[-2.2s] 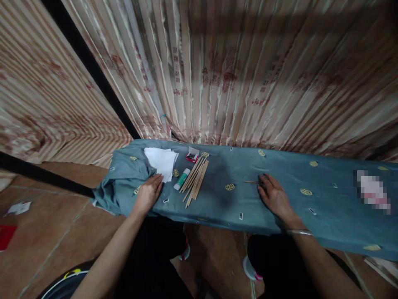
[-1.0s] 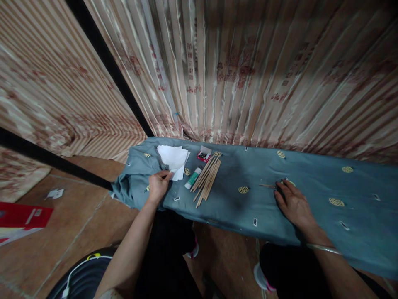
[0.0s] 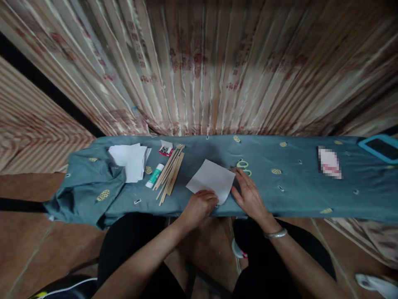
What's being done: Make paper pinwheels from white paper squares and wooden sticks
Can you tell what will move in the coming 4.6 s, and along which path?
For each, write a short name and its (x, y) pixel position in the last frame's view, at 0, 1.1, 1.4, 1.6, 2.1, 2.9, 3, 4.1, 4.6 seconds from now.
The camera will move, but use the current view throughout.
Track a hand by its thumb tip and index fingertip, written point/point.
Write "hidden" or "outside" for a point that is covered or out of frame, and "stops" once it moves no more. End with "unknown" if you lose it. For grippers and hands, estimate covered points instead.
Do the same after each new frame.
white paper square: (211, 180) (211, 179) (209, 179) (209, 179) (209, 180) (211, 185) (211, 185) (213, 198) (224, 195)
left hand: (218, 204)/(219, 205) (209, 202)/(217, 190) (214, 211)/(214, 191) (214, 212)/(214, 191) (214, 212)/(214, 192) (191, 215)/(195, 196) (191, 215)/(195, 196) (209, 212)/(214, 213) (208, 203)/(216, 202)
right hand: (232, 186)/(232, 170) (224, 188)/(222, 178) (224, 188)/(221, 179) (224, 188)/(220, 180) (217, 190)/(218, 179) (242, 191)/(239, 181) (242, 190)/(237, 182) (237, 208)/(221, 198) (243, 199)/(234, 190)

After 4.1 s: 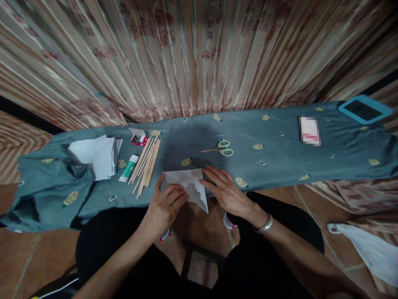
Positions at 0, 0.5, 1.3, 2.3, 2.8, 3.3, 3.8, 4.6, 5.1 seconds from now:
white paper square: (190, 184) (199, 180) (193, 175) (190, 171) (190, 171) (190, 171) (192, 174) (186, 178) (189, 188)
left hand: (183, 200)/(190, 199) (180, 192)/(187, 190) (179, 189)/(184, 185) (199, 197)/(199, 177) (200, 198)/(199, 177) (199, 197)/(199, 178) (172, 206)/(175, 187) (162, 200)/(155, 182) (184, 190)/(185, 190)
right hand: (216, 190)/(199, 183) (220, 180)/(210, 173) (212, 181)/(208, 182) (208, 170)/(205, 171) (207, 168)/(206, 169) (200, 178)/(202, 162) (218, 176)/(218, 162) (212, 182)/(209, 182) (216, 182)/(211, 183)

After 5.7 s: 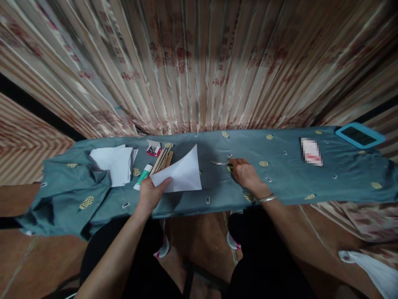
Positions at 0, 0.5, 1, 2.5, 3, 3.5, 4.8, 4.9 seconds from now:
white paper square: (182, 174) (174, 167) (173, 161) (185, 162) stops
green-handled scissors: (226, 164) (221, 182) (217, 190) (211, 193) stops
left hand: (172, 179)/(169, 174) (164, 170)/(159, 168) (163, 163)/(159, 162) (176, 167)/(174, 165) stops
right hand: (235, 169)/(229, 161) (223, 191)/(222, 182) (220, 198)/(212, 192) (212, 204)/(205, 195) stops

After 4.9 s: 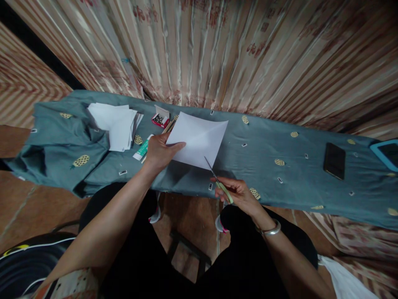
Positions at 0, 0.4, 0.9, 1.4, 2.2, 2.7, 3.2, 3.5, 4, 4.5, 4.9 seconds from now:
white paper square: (197, 141) (199, 143) (200, 143) (200, 145) (203, 148) (204, 149) (205, 150) (206, 150) (206, 151) (205, 150) (195, 151)
green-handled scissors: (217, 179) (217, 179) (217, 178) (217, 178) (217, 178) (218, 178) (218, 178) (218, 179) (218, 179) (218, 181) (268, 171)
left hand: (185, 144)/(183, 138) (187, 145)/(184, 141) (188, 146)/(185, 141) (190, 148)/(187, 142) (192, 150)/(190, 145) (194, 151)/(191, 147) (195, 153)/(193, 147) (195, 154)/(194, 148) (196, 154)/(194, 148) (195, 153)/(193, 148) (185, 154)/(183, 149)
right hand: (216, 191)/(210, 181) (215, 192)/(210, 180) (215, 192)/(210, 180) (215, 192)/(212, 181) (215, 192)/(213, 179) (214, 191)/(213, 178) (215, 190)/(213, 179) (214, 190)/(212, 179) (214, 189)/(212, 179) (214, 191)/(211, 180) (256, 182)/(255, 168)

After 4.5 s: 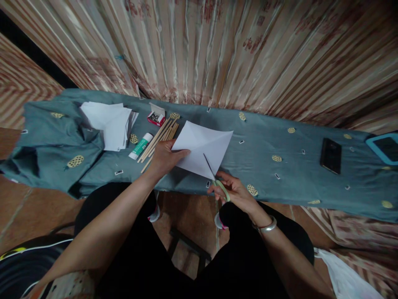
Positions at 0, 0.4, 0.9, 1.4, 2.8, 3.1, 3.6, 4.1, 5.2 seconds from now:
white paper square: (201, 148) (192, 149) (204, 179) (212, 149) (188, 128) (191, 130) stops
green-handled scissors: (215, 179) (264, 167) (223, 166) (236, 153) (199, 181) (200, 179) stops
left hand: (191, 151)/(189, 146) (181, 152)/(179, 147) (194, 173)/(196, 171) (214, 186)/(199, 143) (188, 141)/(183, 132) (191, 143)/(185, 130) (192, 144)/(188, 135) stops
right hand: (210, 189)/(208, 178) (253, 179)/(251, 165) (225, 175)/(220, 161) (227, 157)/(232, 148) (194, 188)/(191, 188) (195, 185)/(192, 186) (196, 185)/(194, 185) (195, 185)/(193, 185) (192, 187)/(193, 184)

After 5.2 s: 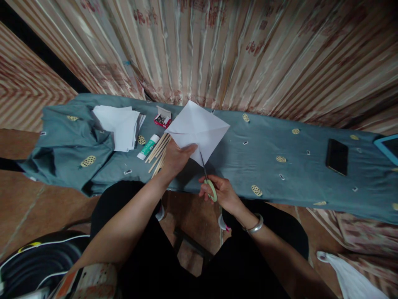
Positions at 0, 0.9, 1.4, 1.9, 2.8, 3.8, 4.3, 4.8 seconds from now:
white paper square: (197, 132) (199, 134) (202, 136) (204, 138) (206, 137) (205, 139) (206, 140) (207, 142)
left hand: (197, 146)/(191, 137) (199, 147)/(194, 137) (201, 150)/(198, 142) (202, 151)/(198, 145) (204, 153)/(200, 147) (205, 154)/(200, 148) stops

